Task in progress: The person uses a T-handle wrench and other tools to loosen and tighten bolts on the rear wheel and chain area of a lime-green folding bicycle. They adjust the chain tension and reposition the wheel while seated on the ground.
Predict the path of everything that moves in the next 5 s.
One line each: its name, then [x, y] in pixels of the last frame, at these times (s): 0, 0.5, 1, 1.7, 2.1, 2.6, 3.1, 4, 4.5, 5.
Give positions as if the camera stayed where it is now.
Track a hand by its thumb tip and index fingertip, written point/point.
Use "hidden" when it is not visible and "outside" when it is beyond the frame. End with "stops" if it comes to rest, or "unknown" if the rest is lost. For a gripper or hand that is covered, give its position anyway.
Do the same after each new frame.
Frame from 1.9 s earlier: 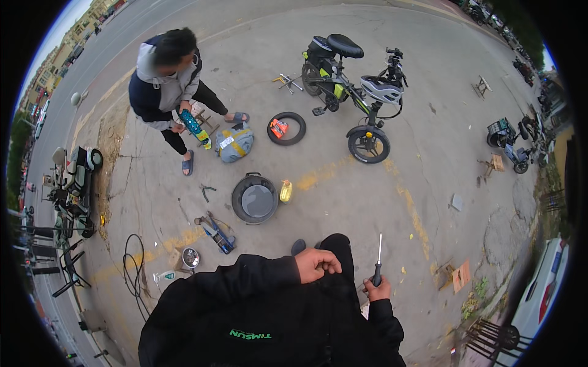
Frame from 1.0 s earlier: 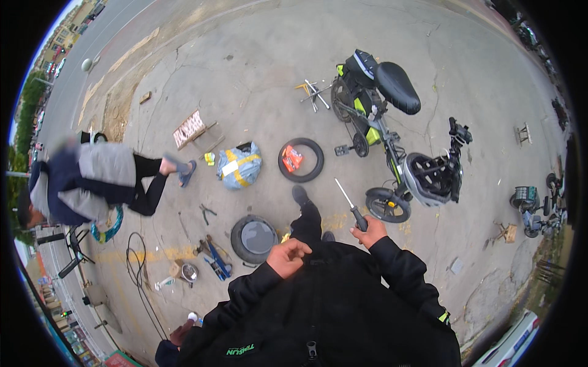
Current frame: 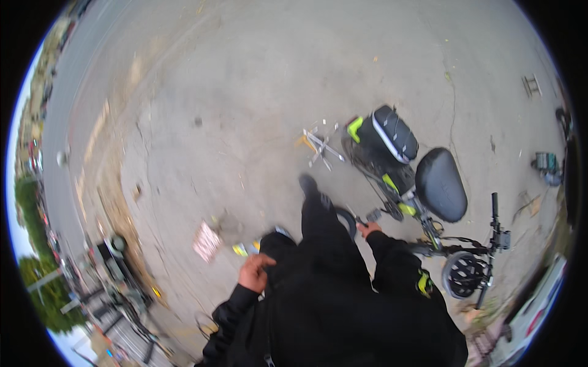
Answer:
black-handled screwdriver: [358, 220] [346, 216] [296, 201] [326, 180] [340, 176] [339, 174] [339, 175] [342, 177] stops
left hand: [259, 272]/[269, 263] [292, 169]/[286, 169] [268, 161]/[269, 160] [330, 172]/[327, 174] [347, 165]/[347, 165] [347, 165]/[349, 164] [347, 166]/[349, 165] [355, 140]/[356, 141] [342, 169]/[344, 166] [344, 177]/[340, 180]
right hand: [355, 226]/[364, 229] [324, 220]/[328, 224] [281, 203]/[275, 200] [316, 186]/[315, 181] [330, 179]/[330, 176] [331, 178]/[330, 174] [330, 179]/[331, 176] [331, 177]/[334, 180] [332, 178]/[335, 181] [336, 181]/[336, 180]

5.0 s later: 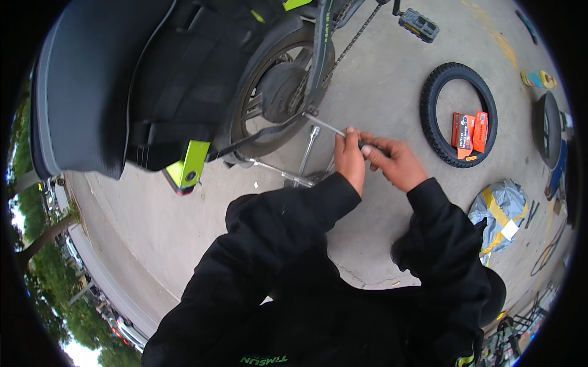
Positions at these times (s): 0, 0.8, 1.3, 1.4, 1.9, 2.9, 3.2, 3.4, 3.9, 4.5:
black-handled screwdriver: [347, 137] [367, 139] [334, 175] stops
chrome cross wrench: [300, 178] [300, 178] [300, 178] [300, 178] [300, 178] [327, 184] [387, 199] [390, 186] [366, 174] [370, 168]
black bicycle pedal: [419, 25] [419, 25] [414, 25] [416, 23] [426, 7] stops
left hand: [350, 127]/[361, 133] [396, 164]/[395, 154] [369, 168]/[363, 163] [376, 180]/[370, 174] [365, 198]/[356, 194] [405, 191]/[399, 186] [403, 172]/[386, 177] [396, 167]/[390, 172] [375, 171]/[374, 169] [373, 160]/[375, 166]
right hand: [366, 151]/[363, 144] [367, 151]/[376, 144] [423, 22]/[417, 24] [423, 18]/[418, 20] [435, 1]/[435, 3] [347, 195]/[349, 186] [406, 214]/[416, 205] [411, 204]/[419, 192] [385, 159]/[382, 174] [382, 152]/[383, 165]

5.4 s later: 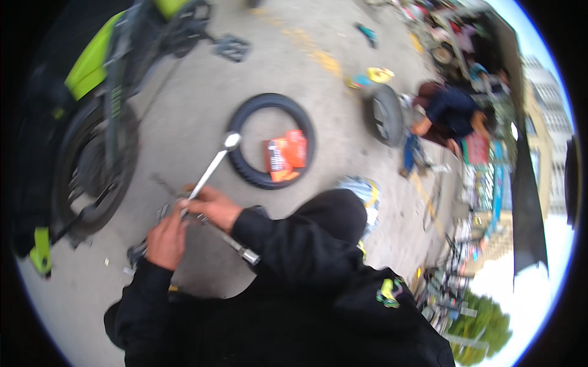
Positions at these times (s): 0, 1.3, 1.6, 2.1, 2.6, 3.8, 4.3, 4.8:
chrome cross wrench: [187, 206] [163, 222] [169, 218] [169, 221] [171, 218] [174, 222] [154, 219] [161, 222]
left hand: [183, 223]/[181, 199] [191, 228]/[169, 200] [189, 236]/[179, 234] [190, 228]/[182, 244] [191, 229]/[186, 242] [191, 222]/[187, 229] [203, 183]/[208, 191] [244, 215]/[252, 216]
right hand: [185, 198]/[184, 189] [185, 197]/[187, 203] [183, 198]/[186, 201] [215, 111]/[219, 127] [215, 119]/[221, 129] [211, 114]/[218, 123] [144, 226]/[170, 236] [158, 272]/[165, 270]

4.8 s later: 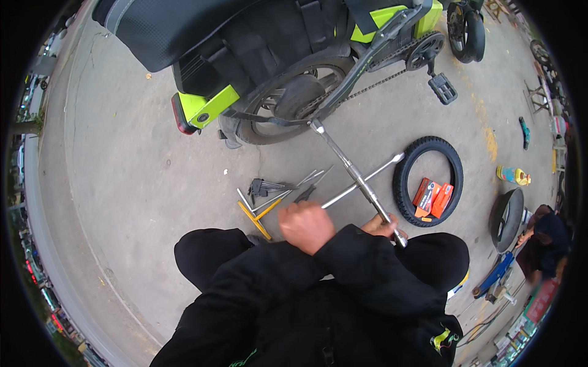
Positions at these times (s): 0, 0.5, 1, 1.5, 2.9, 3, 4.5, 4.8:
chrome cross wrench: [359, 182] [353, 185] [353, 186] [351, 184] [352, 186] [353, 186] [351, 187] [363, 203]
left hand: [389, 224]/[392, 229] [376, 215]/[382, 227] [386, 220]/[391, 223] [378, 220]/[385, 221] [380, 216]/[380, 220] [381, 217]/[381, 221] [379, 223]/[373, 222] [382, 241]/[378, 233]
right hand: [288, 216]/[297, 219] [415, 137]/[395, 146] [295, 261]/[294, 238] [406, 157]/[401, 149] [419, 161]/[418, 157] [423, 160]/[417, 157] [403, 172]/[421, 157] [371, 170]/[369, 169]

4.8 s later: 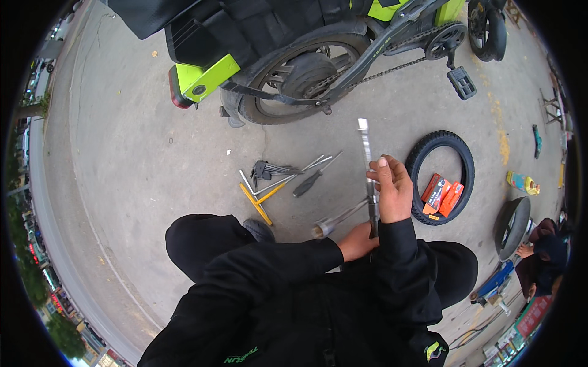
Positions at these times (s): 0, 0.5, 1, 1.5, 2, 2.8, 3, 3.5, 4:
chrome cross wrench: [371, 195] [390, 163] [375, 152] [377, 161] stops
small dark axle nut: [326, 110] [326, 110] [326, 110] [322, 110] [327, 109] [324, 106] [324, 106] [337, 126] [401, 139]
left hand: [387, 237]/[384, 227] [392, 194]/[396, 190] [380, 194]/[382, 196] [303, 236]/[299, 222] [295, 240]/[291, 225] [295, 235]/[295, 219] [297, 235]/[298, 218] [298, 234]/[302, 216] [305, 254]/[316, 237]
right hand: [383, 160]/[380, 158] [385, 165]/[399, 152] [358, 159]/[370, 145] [328, 103]/[311, 114] [330, 109]/[330, 107] [321, 97]/[318, 102] [321, 97]/[318, 102] [345, 112]/[337, 117] [396, 145]/[396, 141]

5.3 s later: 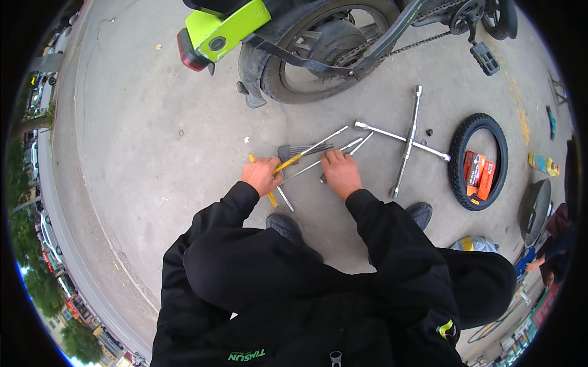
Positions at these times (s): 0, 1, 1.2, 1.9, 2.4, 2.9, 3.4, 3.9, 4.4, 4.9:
silver T-handle socket wrench: [312, 166] [291, 167] [281, 153] [286, 136] [290, 129] [288, 122] [294, 120] [284, 123] [288, 123] [292, 123]
left hand: [278, 175]/[275, 168] [240, 199]/[245, 183] [239, 186]/[247, 179] [242, 178]/[249, 173] [242, 177]/[248, 171] [249, 174]/[246, 154] [240, 159]/[261, 176] [241, 168]/[248, 164] [227, 164]/[244, 169] [233, 164]/[252, 178]
right hand: [327, 166]/[327, 161] [278, 164]/[296, 156] [267, 152]/[284, 147] [306, 99]/[297, 113] [306, 94]/[298, 111] [312, 87]/[300, 104] [314, 87]/[304, 103] [319, 84]/[304, 101] [319, 81]/[307, 99] [315, 87]/[303, 102]

